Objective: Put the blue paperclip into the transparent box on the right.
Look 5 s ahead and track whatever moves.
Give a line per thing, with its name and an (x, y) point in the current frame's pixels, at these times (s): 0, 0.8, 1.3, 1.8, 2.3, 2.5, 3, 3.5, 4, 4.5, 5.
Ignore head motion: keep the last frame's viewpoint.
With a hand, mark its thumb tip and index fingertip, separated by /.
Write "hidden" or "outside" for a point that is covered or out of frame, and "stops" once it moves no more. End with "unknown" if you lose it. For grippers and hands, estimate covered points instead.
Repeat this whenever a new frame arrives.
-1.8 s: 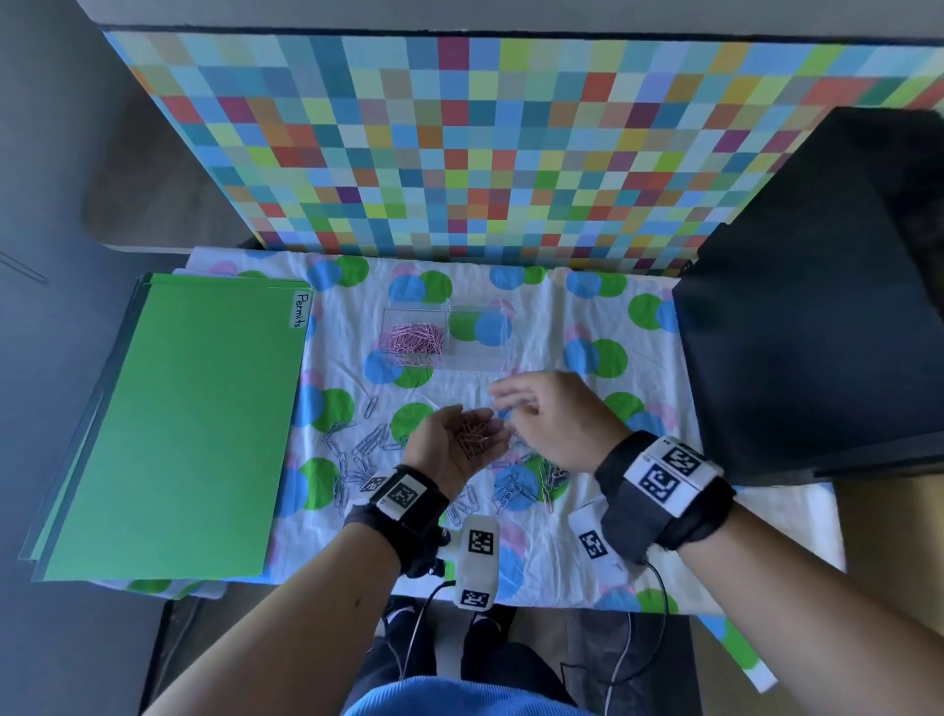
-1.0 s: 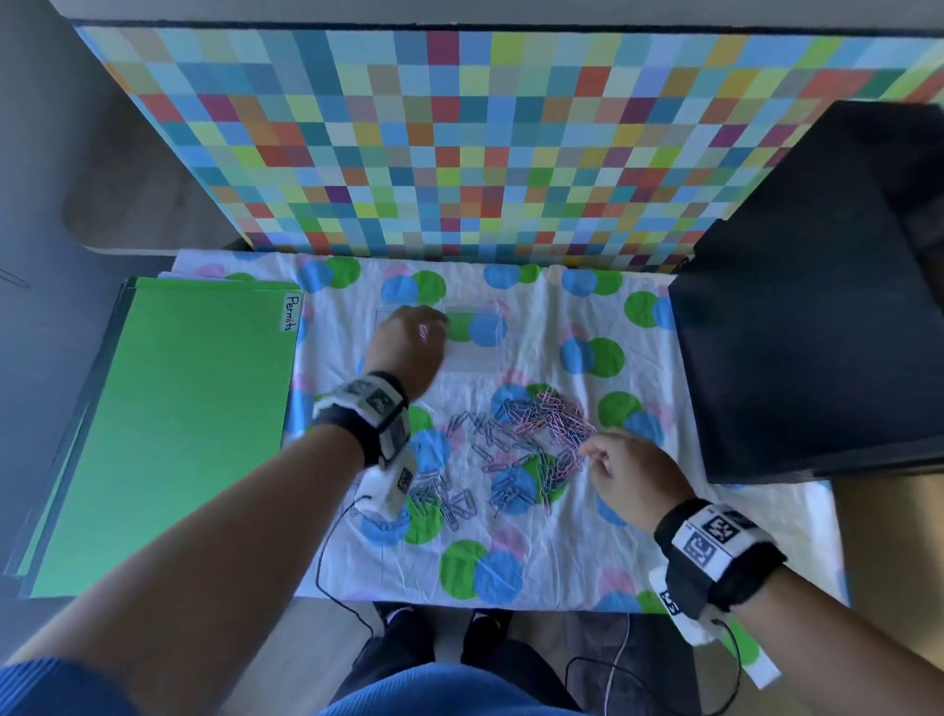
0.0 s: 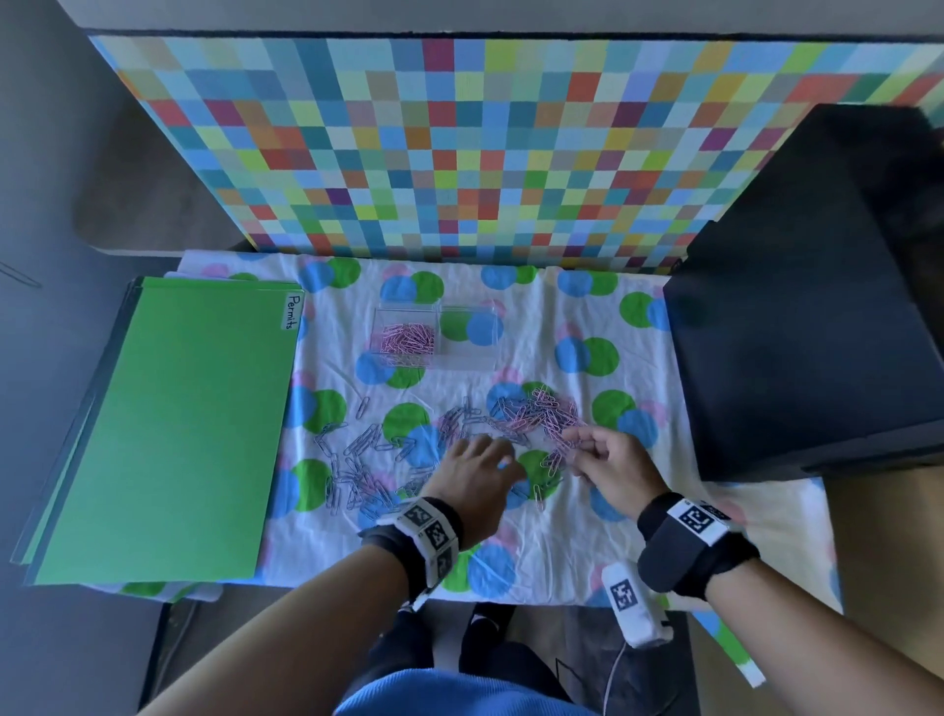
handful of pink paperclips: hidden hidden hidden hidden hidden (616, 433) (578, 448) (548, 445) (514, 441) (481, 438) hidden
left hand: (498, 500)/(520, 482) (503, 510)/(506, 496) (525, 455)/(537, 447) (546, 441)/(544, 444) (535, 461)/(525, 461) (517, 464)/(511, 465) (487, 432)/(503, 436) (469, 419)/(499, 429) (460, 416)/(477, 435) (477, 424)/(497, 421) (397, 301)/(405, 310)
right hand: (574, 455)/(563, 443) (590, 440)/(606, 439) (582, 426)/(583, 430) (590, 424)/(594, 432) (603, 412)/(624, 422) (596, 420)/(612, 419) (565, 436)/(561, 437) (561, 433)/(542, 435) (536, 434)/(538, 442) (482, 443)/(464, 421) (538, 418)/(531, 404)

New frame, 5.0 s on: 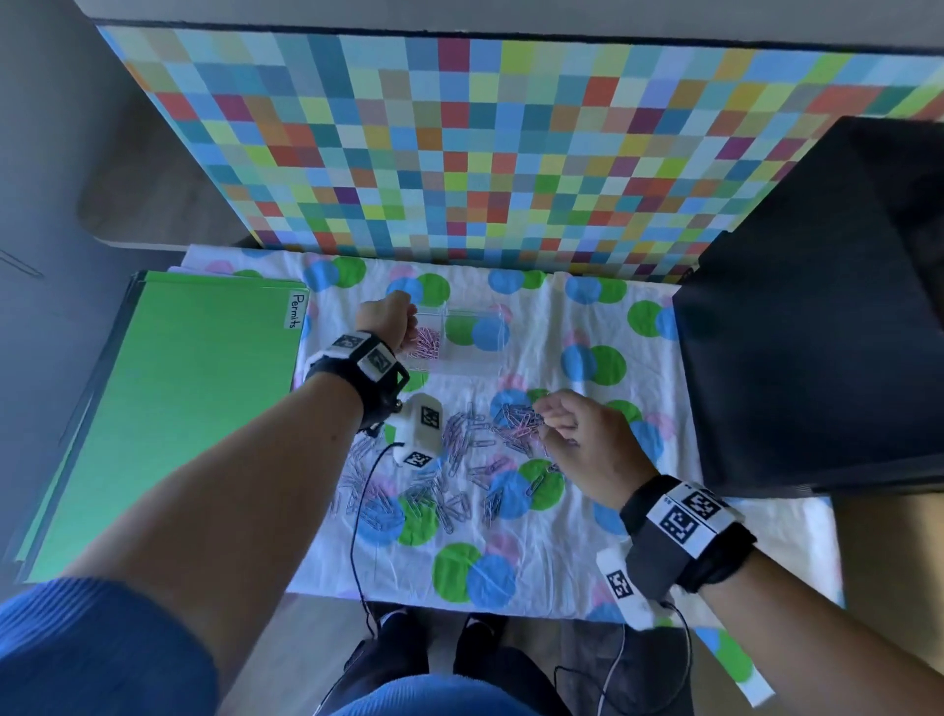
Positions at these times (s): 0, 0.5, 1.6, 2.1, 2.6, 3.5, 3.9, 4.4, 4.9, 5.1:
left hand: (402, 304)/(410, 313) (436, 331)/(443, 324) (484, 444)/(493, 432) (469, 428)/(472, 432) (434, 434)/(451, 427) (460, 442)/(462, 445) (443, 416)/(454, 422) (478, 434)/(479, 429) (467, 413)/(467, 408) (460, 407)/(475, 397)
right hand: (543, 429)/(537, 414) (588, 436)/(577, 426) (578, 456)/(577, 457) (609, 447)/(600, 437) (610, 457)/(599, 443) (611, 453)/(605, 452) (570, 440)/(567, 450) (497, 446)/(501, 456) (524, 431)/(524, 434) (503, 398)/(498, 390)

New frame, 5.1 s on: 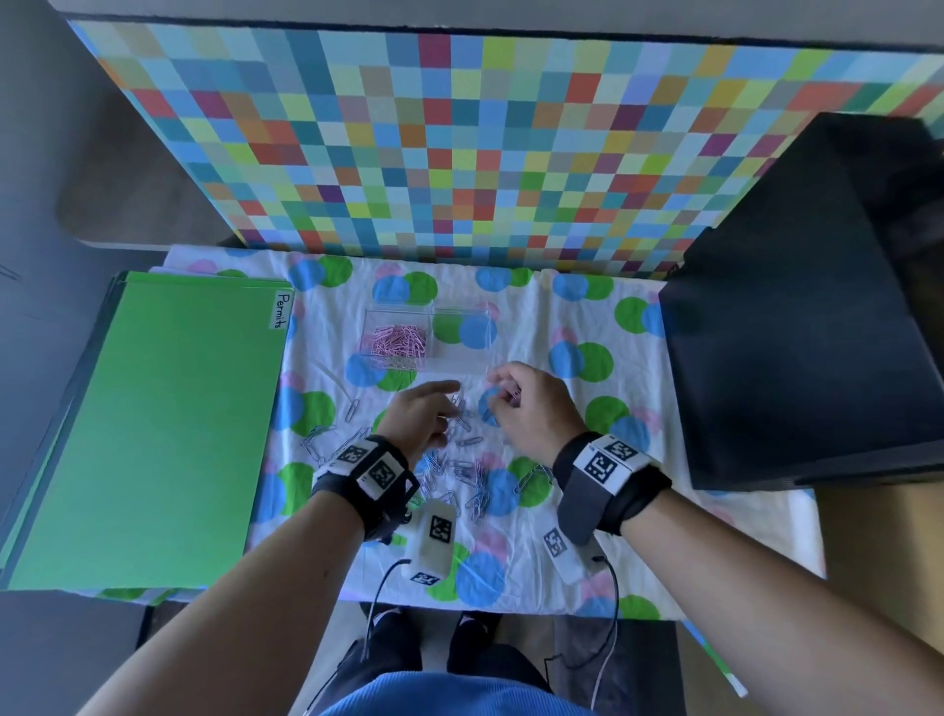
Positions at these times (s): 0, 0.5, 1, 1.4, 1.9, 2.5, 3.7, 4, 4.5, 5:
pile of mixed pink and blue paperclips: (538, 426) (538, 426) (538, 426) (521, 428) (517, 447) (546, 449) stops
left hand: (447, 406)/(462, 395) (420, 368)/(430, 361) (410, 306)/(410, 305) (495, 432)/(518, 394) (459, 493)/(478, 442) (469, 420)/(481, 414) (500, 402)/(499, 390) (491, 400)/(490, 400) (476, 393)/(482, 394) (512, 421)/(515, 422)
right hand: (490, 396)/(485, 388) (479, 373)/(466, 343) (590, 421)/(580, 410) (523, 455)/(531, 408) (543, 479)/(547, 424) (528, 405)/(534, 415) (589, 435)/(578, 424) (588, 424)/(589, 424) (621, 424)/(607, 415) (566, 428)/(561, 430)

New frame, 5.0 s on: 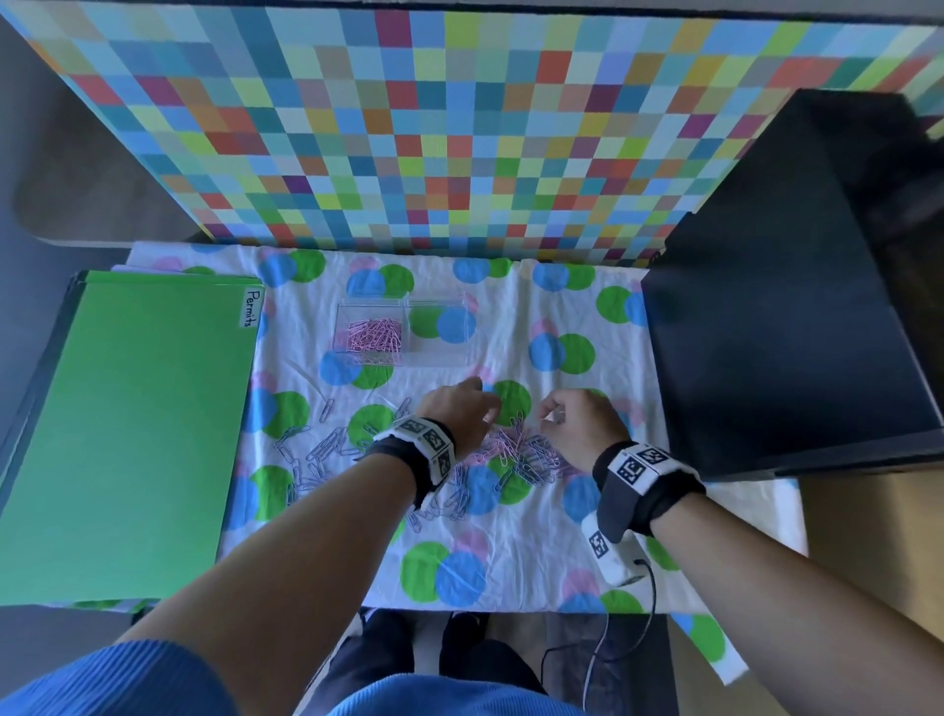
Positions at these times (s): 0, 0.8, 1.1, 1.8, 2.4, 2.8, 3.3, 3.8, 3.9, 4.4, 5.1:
left hand: (491, 417)/(495, 417) (468, 402)/(492, 399) (392, 346)/(404, 340) (447, 403)/(460, 404) (426, 425)/(424, 428) (407, 408)/(415, 397) (423, 417)/(421, 418) (411, 410)/(416, 412) (410, 407)/(417, 402) (446, 431)/(451, 427) (456, 405)/(465, 417)
right hand: (546, 423)/(541, 425) (479, 421)/(469, 420) (497, 375)/(479, 361) (507, 451)/(500, 446) (517, 438)/(515, 437) (510, 427)/(500, 428) (483, 449)/(478, 452) (505, 414)/(483, 409) (500, 411)/(479, 415) (489, 423)/(486, 423) (483, 464)/(494, 460)

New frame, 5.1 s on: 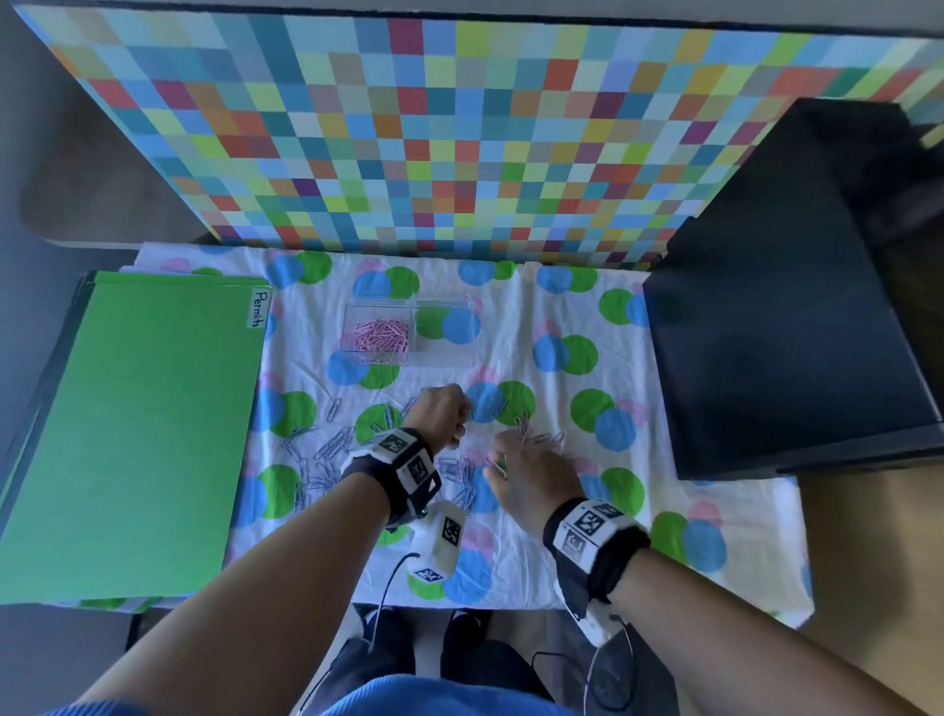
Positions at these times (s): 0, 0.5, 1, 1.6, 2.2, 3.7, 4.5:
left hand: (462, 405)/(471, 417) (511, 447)/(492, 436) (485, 445)/(483, 444) (440, 390)/(463, 392) (385, 316)/(388, 321) (472, 446)/(473, 443) (459, 411)/(467, 411)
right hand: (489, 463)/(500, 459) (522, 485)/(533, 495) (520, 452)/(526, 460) (450, 412)/(435, 396) (576, 428)/(567, 416) (530, 448)/(530, 452) (537, 441)/(532, 448)

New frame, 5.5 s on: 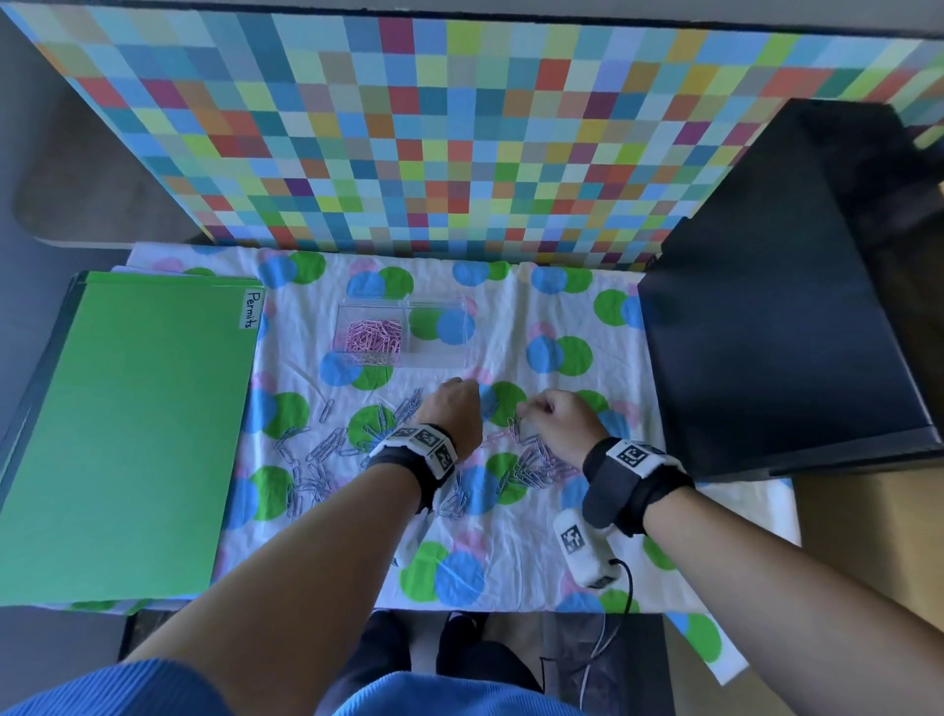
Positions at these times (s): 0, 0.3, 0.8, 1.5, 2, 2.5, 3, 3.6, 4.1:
left hand: (466, 406)/(471, 405) (451, 418)/(475, 400) (477, 432)/(479, 431) (497, 432)/(498, 431) (490, 418)/(489, 414) (426, 362)/(445, 356) (366, 306)/(373, 314) (475, 509)/(507, 470) (463, 516)/(494, 488)
right hand: (523, 411)/(530, 420) (525, 428)/(528, 434) (540, 415)/(543, 412) (524, 423)/(527, 426) (514, 410)/(519, 415) (431, 380)/(422, 367) (550, 396)/(540, 381) (525, 521)/(533, 471) (587, 471)/(572, 448)

